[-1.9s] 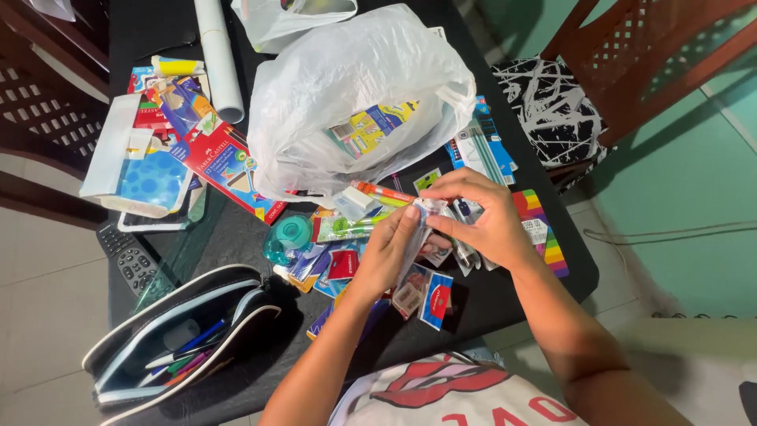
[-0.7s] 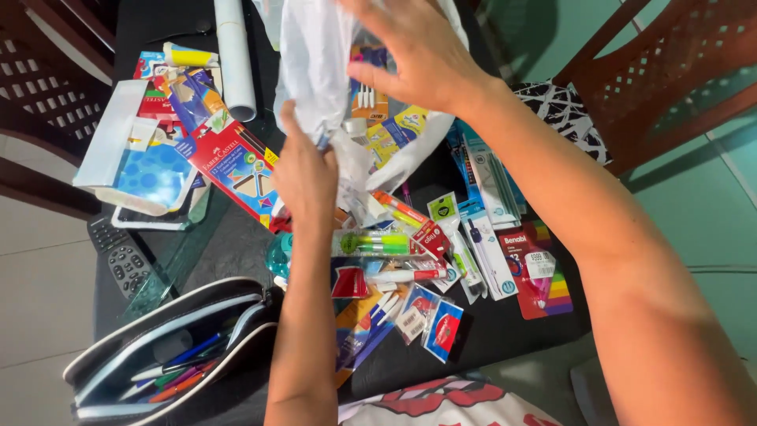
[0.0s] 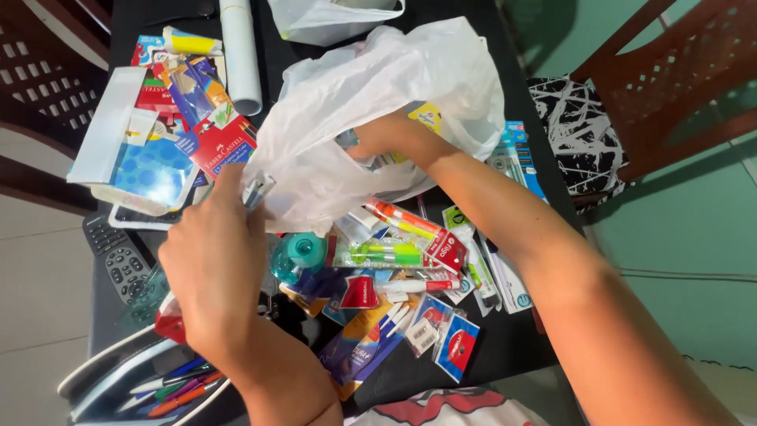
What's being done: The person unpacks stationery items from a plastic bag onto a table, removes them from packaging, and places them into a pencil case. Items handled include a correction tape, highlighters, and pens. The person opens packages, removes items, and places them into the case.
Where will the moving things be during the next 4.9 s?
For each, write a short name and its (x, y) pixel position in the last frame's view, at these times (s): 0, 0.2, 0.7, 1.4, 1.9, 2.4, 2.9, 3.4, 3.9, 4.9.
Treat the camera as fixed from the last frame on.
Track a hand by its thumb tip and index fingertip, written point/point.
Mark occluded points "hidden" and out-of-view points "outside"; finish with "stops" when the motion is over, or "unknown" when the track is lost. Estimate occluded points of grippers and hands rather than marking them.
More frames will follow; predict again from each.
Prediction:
large white plastic bag: (376, 124) (384, 120) (386, 121) (374, 120) (383, 126) (390, 118) (394, 125) (392, 140) stops
blue pen in clear sleeve with red header: (254, 195) (276, 204) (285, 224) (282, 174) (293, 186) (303, 204) (302, 202) (308, 200) (371, 221) (329, 170)
amber pencil lead tube: hidden hidden hidden hidden hidden hidden hidden (439, 216) (428, 208) (404, 187)
clear printed lead tube wrapper: hidden hidden hidden hidden hidden (373, 143) (396, 164) (434, 198) (421, 227) (396, 181)
left hand: (253, 217)/(244, 184) (271, 223)/(259, 189) (290, 238)/(268, 223) (296, 180)/(267, 144) (306, 190)/(275, 151) (314, 217)/(288, 183) (314, 215)/(288, 179) (320, 213)/(296, 175) (421, 231)/(393, 178) (372, 164)/(360, 198)
right hand: (348, 148)/(352, 126) (343, 149)/(349, 127) (358, 158)/(367, 138) (347, 116)/(367, 110) (344, 130)/(356, 133) (371, 164)/(353, 146) (398, 128)/(409, 117) (449, 206)/(444, 207) (436, 233)/(437, 245) (398, 225)/(394, 217)

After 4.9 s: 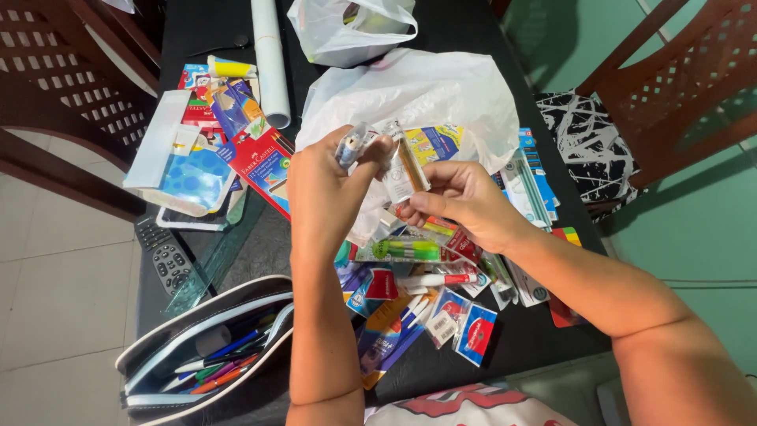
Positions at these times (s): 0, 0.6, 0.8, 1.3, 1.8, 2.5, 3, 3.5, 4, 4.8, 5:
blue pen in clear sleeve with red header: (350, 149) (379, 183) (318, 174) (333, 190) (324, 153) (182, 279) (181, 336) (223, 326) (306, 268) (405, 274) (407, 260)
amber pencil lead tube: (413, 168) hidden hidden hidden hidden (182, 204) (186, 273) (241, 280) (331, 237) (427, 265) (446, 263)
clear printed lead tube wrapper: (406, 160) (412, 175) (345, 161) (346, 148) (347, 136) (215, 204) (227, 277) (272, 290) (348, 248) (423, 272) (432, 269)
small lead refill pack with red header: hidden hidden hidden hidden hidden hidden (354, 190) (351, 202) (403, 119) (433, 129) (433, 129)
left hand: (386, 144)/(375, 173) (398, 183)/(409, 161) (335, 167)/(322, 165) (336, 203)/(319, 211) (335, 148)/(326, 146) (203, 212)/(197, 206) (211, 284)/(207, 273) (251, 285)/(270, 272) (342, 250)/(350, 248) (430, 286)/(421, 243) (433, 274)/(426, 240)
right hand: (408, 200)/(405, 195) (426, 163)/(421, 173) (416, 164)/(403, 155) (441, 150)/(444, 125) (400, 122)/(403, 110) (388, 249)/(372, 258) (379, 189)/(353, 162) (362, 194)/(347, 195) (423, 126)/(411, 111) (444, 264)/(439, 246) (461, 258)/(461, 243)

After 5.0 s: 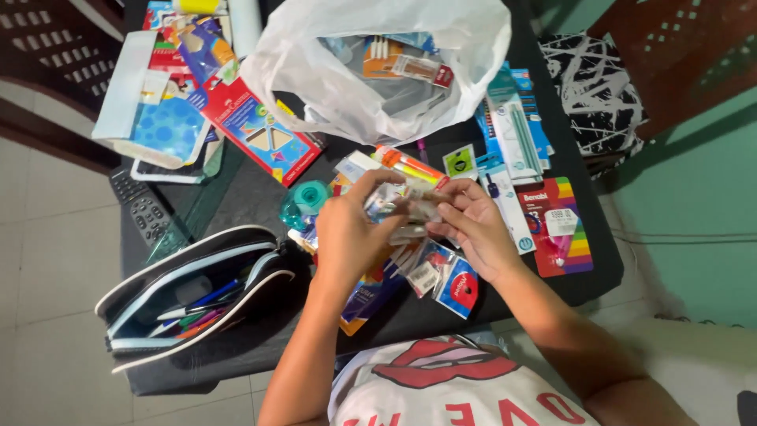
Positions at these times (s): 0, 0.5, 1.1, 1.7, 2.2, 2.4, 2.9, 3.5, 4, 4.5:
blue pen in clear sleeve with red header: (381, 205) (395, 192) (390, 194) (381, 190) (317, 201) (219, 284) outside (69, 418) (168, 370) (383, 253)
amber pencil lead tube: (423, 208) (429, 192) (434, 190) (432, 194) (435, 200) (420, 216) (223, 293) (194, 318) hidden hidden
clear printed lead tube wrapper: (409, 215) (416, 199) (421, 200) (420, 200) (374, 180) (289, 246) (82, 386) outside (139, 365) (48, 145)
left hand: (408, 219)/(400, 184) (385, 204)/(393, 187) (408, 190)/(412, 168) (393, 190)/(398, 176) (342, 175)/(341, 147) (245, 238)/(252, 215) (40, 408)/(51, 396) outside (103, 372)/(109, 355) (24, 161)/(7, 150)
right hand: (441, 205)/(442, 189) (446, 204)/(432, 186) (448, 198)/(444, 187) (450, 205)/(454, 186) (454, 214)/(450, 186) (439, 227)/(424, 195) (246, 281)/(229, 273) (208, 303)/(193, 303) (220, 368)/(197, 338) (415, 266)/(406, 242)

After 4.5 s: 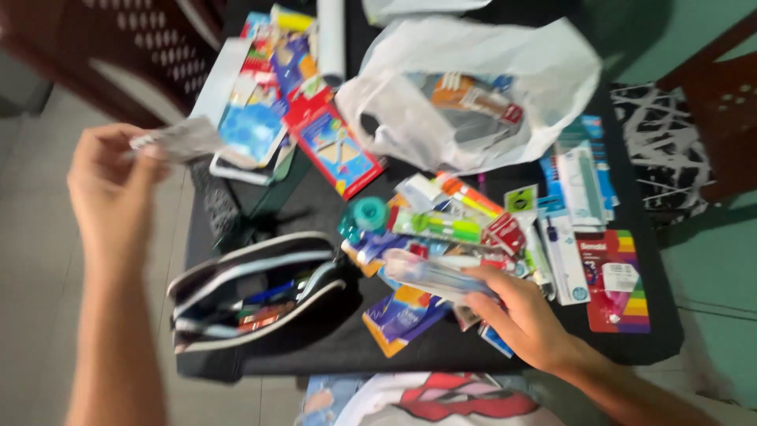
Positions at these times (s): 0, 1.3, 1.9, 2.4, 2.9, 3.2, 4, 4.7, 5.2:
large white plastic bag: (467, 95) (467, 95) (446, 90) (440, 89) (435, 89) (421, 92) (448, 99) stops
clear printed lead tube wrapper: (180, 140) (241, 126) stops
red Benabi pack of black correction tape: hidden (578, 50) (578, 50) (542, 53) (595, 38) (606, 82) (621, 161) (517, 183) (556, 202)
left hand: (153, 150)/(143, 139) (408, 250)/(411, 201) (477, 90)/(445, 94) (455, 102)/(440, 104) (432, 122)/(435, 119) (421, 148)/(426, 129) (575, 188)/(584, 136) (475, 200)/(470, 165) (540, 245)/(521, 181)
right hand: (472, 298)/(464, 272) (479, 87)/(486, 82) (586, 134)/(559, 133) (538, 80)/(549, 75) (647, 38)/(645, 53) (674, 79)/(666, 91) (692, 154)/(682, 165) (556, 189)/(544, 192) (556, 216)/(534, 211)

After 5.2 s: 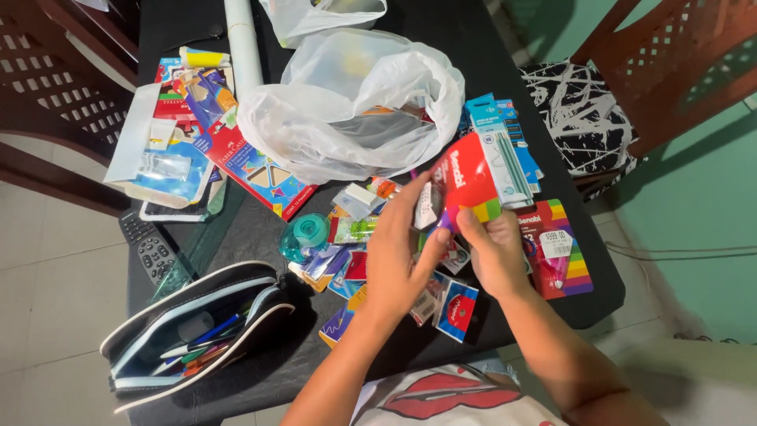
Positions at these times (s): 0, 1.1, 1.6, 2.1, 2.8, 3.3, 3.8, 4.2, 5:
red Benabi pack of black correction tape: (459, 187) (469, 285) (470, 290) (484, 283) (471, 244) (467, 245) (454, 232) (462, 220) (481, 236)
left hand: (450, 230)/(426, 173) (452, 315)/(474, 242) (436, 319)/(474, 252) (471, 318)/(474, 255) (457, 267)/(445, 271) (450, 264)/(445, 267) (433, 254)/(424, 265) (421, 251)/(413, 256) (446, 271)/(439, 269)
right hand: (461, 200)/(444, 199) (469, 310)/(469, 308) (468, 319)/(472, 319) (485, 318)/(484, 304) (461, 288)/(462, 273) (457, 272)/(458, 270) (454, 262)/(448, 233) (468, 244)/(454, 235) (451, 258)/(457, 196)

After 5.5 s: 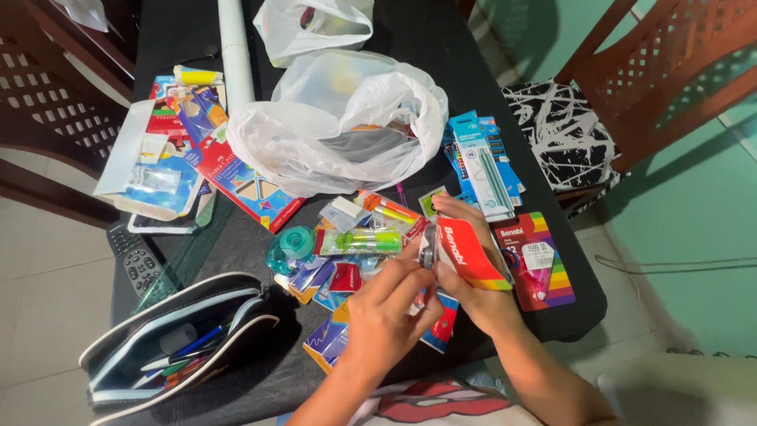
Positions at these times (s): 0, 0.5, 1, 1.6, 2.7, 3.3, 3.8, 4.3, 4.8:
red Benabi pack of black correction tape: (461, 251) (463, 245) (455, 230) (456, 251) (483, 216) (441, 245) (438, 282) (491, 213) (477, 211)
left hand: (430, 282)/(432, 280) (439, 276)/(439, 272) (418, 262)/(409, 273) (445, 267)/(418, 280) (413, 246)/(417, 258) (428, 281)/(419, 228) (415, 286)/(424, 261) (439, 278)/(438, 259) (426, 263)/(428, 241)
right hand: (438, 260)/(440, 206) (442, 240)/(435, 209) (431, 247)/(425, 238) (449, 252)/(450, 238) (512, 201)/(521, 193) (435, 282)/(423, 270) (423, 291)/(413, 267) (496, 202)/(494, 186) (447, 236)/(462, 198)

